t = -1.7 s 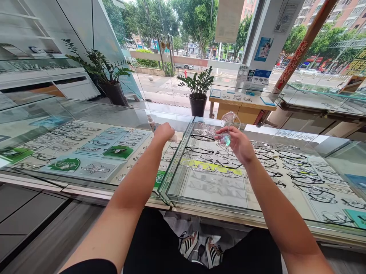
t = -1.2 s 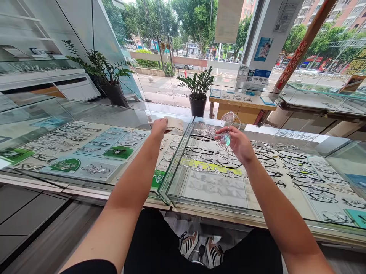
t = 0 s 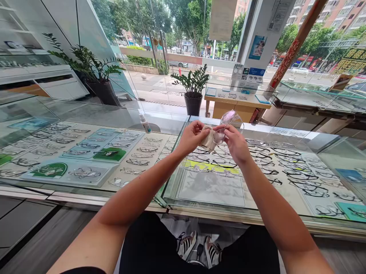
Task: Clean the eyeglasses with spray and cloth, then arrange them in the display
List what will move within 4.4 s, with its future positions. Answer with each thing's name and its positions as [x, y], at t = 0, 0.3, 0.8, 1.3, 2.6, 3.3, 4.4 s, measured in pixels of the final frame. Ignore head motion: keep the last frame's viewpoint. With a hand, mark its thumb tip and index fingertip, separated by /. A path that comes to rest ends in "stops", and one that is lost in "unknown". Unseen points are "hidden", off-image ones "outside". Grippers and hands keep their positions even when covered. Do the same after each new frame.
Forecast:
beige cleaning cloth: [211, 138] [211, 138] [213, 139] [213, 142] [217, 142] stops
left hand: [213, 131]/[204, 131] [214, 129]/[203, 131] [216, 133]/[206, 134] [215, 134]/[212, 135] [224, 145]/[218, 146] [218, 135]/[216, 147] [222, 146]/[216, 149]

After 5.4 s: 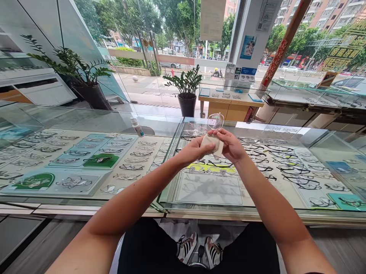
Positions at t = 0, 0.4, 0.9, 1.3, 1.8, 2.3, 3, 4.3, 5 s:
clear-framed eyeglasses: [215, 129] [215, 128] [213, 127] [212, 127] [210, 126] [212, 127] [211, 128] [209, 134] [207, 134]
beige cleaning cloth: [212, 145] [214, 146] [211, 144] [207, 143] [205, 143] [211, 142] [207, 144] [202, 133] [201, 132]
left hand: [218, 145]/[214, 147] [217, 147]/[211, 153] [220, 147]/[211, 149] [217, 143]/[213, 144] [211, 134]/[211, 141] [216, 143]/[209, 149] [213, 134]/[210, 144] [201, 124]/[202, 131] [207, 135]/[207, 131]
right hand: [216, 132]/[214, 134] [217, 134]/[215, 135] [214, 133]/[214, 135] [212, 133]/[211, 136] [213, 132]/[206, 137] [215, 128]/[214, 135] [212, 131]/[210, 136] [212, 133]/[213, 140] [210, 136]/[211, 142]

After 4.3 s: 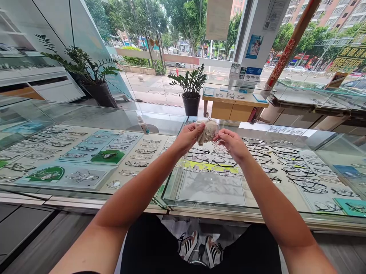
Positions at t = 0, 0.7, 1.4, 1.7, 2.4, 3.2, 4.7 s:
beige cleaning cloth: [206, 132] [206, 130] [205, 132] [203, 134] [204, 131] [202, 133] [190, 123]
left hand: [206, 123]/[207, 130] [211, 134]/[211, 130] [208, 123]/[206, 134] [211, 127]/[206, 132] [216, 137]/[212, 132] [208, 123]/[204, 137] [200, 120]/[201, 121]
right hand: [216, 132]/[218, 139] [215, 135]/[215, 141] [210, 139]/[211, 145] [208, 142]/[211, 148] [212, 139]/[211, 142] [207, 141]/[207, 147] [227, 126]/[225, 134]

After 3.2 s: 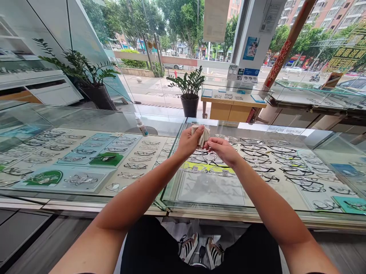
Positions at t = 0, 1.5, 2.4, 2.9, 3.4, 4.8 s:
clear-framed eyeglasses: [207, 139] [215, 129] [212, 132] [224, 72] [221, 70] [226, 84]
beige cleaning cloth: [201, 135] [188, 124] [189, 131] [175, 81] [172, 82] [182, 90]
left hand: [206, 125]/[202, 138] [198, 121]/[200, 123] [209, 138]/[199, 118] [210, 90]/[174, 53] [208, 88]/[179, 56] [218, 99]/[196, 79]
right hand: [205, 142]/[205, 148] [224, 127]/[223, 135] [236, 121]/[232, 124] [234, 100]/[257, 59] [237, 97]/[255, 58] [241, 99]/[246, 80]

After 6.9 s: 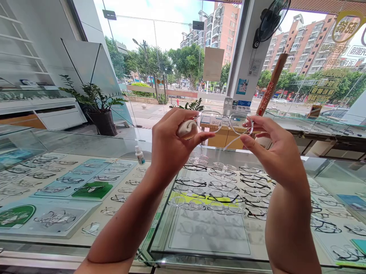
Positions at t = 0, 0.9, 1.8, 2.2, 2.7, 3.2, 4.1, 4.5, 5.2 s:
clear-framed eyeglasses: [225, 123] [226, 123] [223, 113] [221, 113] [220, 113] [221, 115] [226, 120] [228, 121] [228, 139]
beige cleaning cloth: [187, 129] [189, 130] [189, 128] [190, 129] [189, 130] [191, 132] [192, 132] [193, 132] [201, 140]
left hand: [219, 136]/[200, 119] [221, 138]/[200, 121] [213, 125]/[197, 103] [210, 125]/[194, 103] [210, 126]/[192, 102] [213, 129]/[192, 103] [214, 129]/[196, 102] [218, 131]/[199, 102] [224, 147]/[219, 120]
right hand: [240, 135]/[244, 119] [240, 135]/[241, 118] [235, 128]/[245, 101] [234, 131]/[244, 105] [234, 130]/[241, 106] [233, 130]/[240, 108] [260, 122]/[249, 117] [261, 123]/[249, 111] [231, 139]/[231, 144]

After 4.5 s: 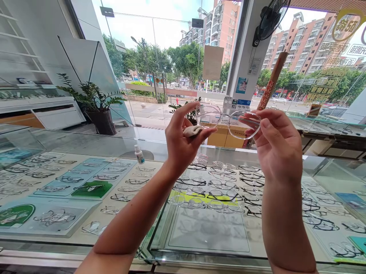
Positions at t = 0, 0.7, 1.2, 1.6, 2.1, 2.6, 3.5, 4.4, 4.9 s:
clear-framed eyeglasses: [227, 119] [227, 138] [228, 140] [223, 119] [213, 121] [206, 147] [201, 160] stops
beige cleaning cloth: [193, 131] [200, 139] [199, 138] [200, 137] [196, 130] [195, 142] [196, 164] [196, 163] [196, 160]
left hand: [217, 130]/[198, 101] [224, 146]/[218, 119] [222, 146]/[217, 114] [222, 135]/[217, 139] [221, 132]/[212, 135] [196, 151]/[195, 152] [191, 174]/[193, 172] [192, 172]/[194, 168] [193, 168]/[194, 163]
right hand: [261, 122]/[249, 110] [230, 138]/[230, 143] [230, 138]/[232, 142] [228, 129]/[225, 134] [215, 136]/[210, 131] [230, 129]/[231, 135] [232, 129]/[233, 139] [224, 129]/[232, 141] [226, 128]/[232, 141]

